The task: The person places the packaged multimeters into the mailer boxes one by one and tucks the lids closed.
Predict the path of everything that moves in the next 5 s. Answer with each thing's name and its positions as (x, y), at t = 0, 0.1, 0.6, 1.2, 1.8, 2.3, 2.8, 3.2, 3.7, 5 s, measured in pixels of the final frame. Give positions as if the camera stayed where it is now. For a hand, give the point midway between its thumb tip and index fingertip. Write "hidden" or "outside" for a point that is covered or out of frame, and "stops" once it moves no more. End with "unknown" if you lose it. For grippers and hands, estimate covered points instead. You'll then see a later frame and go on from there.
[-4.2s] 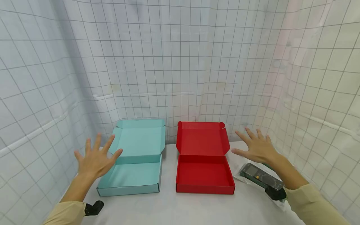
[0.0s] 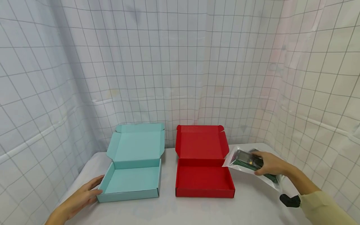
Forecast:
green multimeter in plastic bag: (254, 166) (253, 164) (246, 158) (232, 153) (216, 153) (203, 154) (194, 155) (185, 156) (172, 159) (142, 169)
right hand: (246, 163) (243, 163) (235, 156) (222, 153) (207, 153) (194, 154) (185, 155) (178, 157) (165, 159) (135, 167)

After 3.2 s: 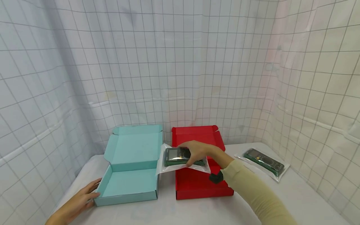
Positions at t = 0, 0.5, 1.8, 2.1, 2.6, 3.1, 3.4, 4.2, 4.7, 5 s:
green multimeter in plastic bag: (183, 157) (170, 161) (140, 171) (138, 172) (134, 176) (133, 178) (130, 179) (132, 182) stops
right hand: (176, 158) (163, 160) (133, 169) (131, 170) (127, 174) (124, 177) (121, 177) (123, 182) (124, 178) (126, 172)

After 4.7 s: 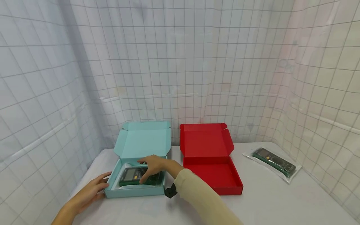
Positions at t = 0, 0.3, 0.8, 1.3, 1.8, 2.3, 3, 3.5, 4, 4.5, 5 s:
left hand: (106, 177) (106, 173) (107, 161) (108, 150) (108, 145) (111, 146) (113, 148) (113, 149) (112, 152) stops
right hand: (132, 172) (134, 167) (143, 153) (156, 142) (165, 137) (160, 142) (159, 143) (158, 144) (158, 146) (158, 147) (157, 149)

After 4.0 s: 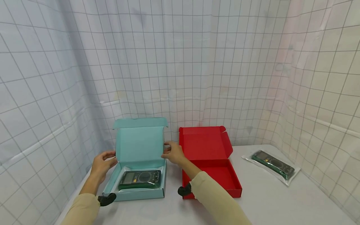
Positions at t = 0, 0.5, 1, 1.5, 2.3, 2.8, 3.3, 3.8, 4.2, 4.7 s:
light blue mailer box: (138, 162) (138, 162) (138, 163) (137, 165) (134, 175) (135, 178) stops
left hand: (112, 155) (112, 156) (111, 156) (110, 160) (108, 168) (96, 164) (96, 162) (94, 166) stops
right hand: (157, 149) (157, 150) (157, 152) (157, 155) (158, 162) (159, 156) (156, 159) (156, 161) (157, 165) (156, 164)

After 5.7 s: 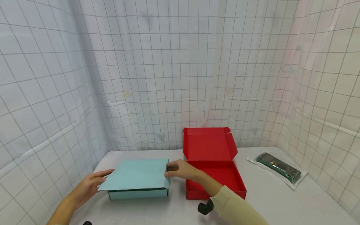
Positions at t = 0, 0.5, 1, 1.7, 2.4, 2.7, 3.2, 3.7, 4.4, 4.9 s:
left hand: (105, 173) (106, 176) (106, 179) (107, 181) (108, 183) (109, 184) (109, 184) (103, 193) (102, 195) (104, 196)
right hand: (160, 170) (160, 172) (160, 175) (159, 178) (159, 181) stops

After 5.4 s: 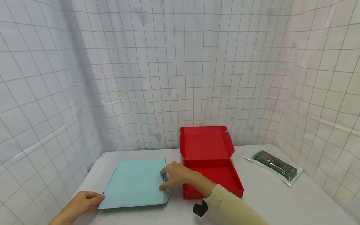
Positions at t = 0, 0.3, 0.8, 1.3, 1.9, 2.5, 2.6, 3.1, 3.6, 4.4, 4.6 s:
left hand: (99, 197) (101, 189) (114, 186) (115, 190) (115, 190) (115, 190) (115, 190) (115, 190) (106, 188) (100, 195) (100, 195)
right hand: (155, 181) (157, 180) (157, 191) (158, 199) (156, 199) (156, 199) (156, 199) (156, 199) (156, 194) stops

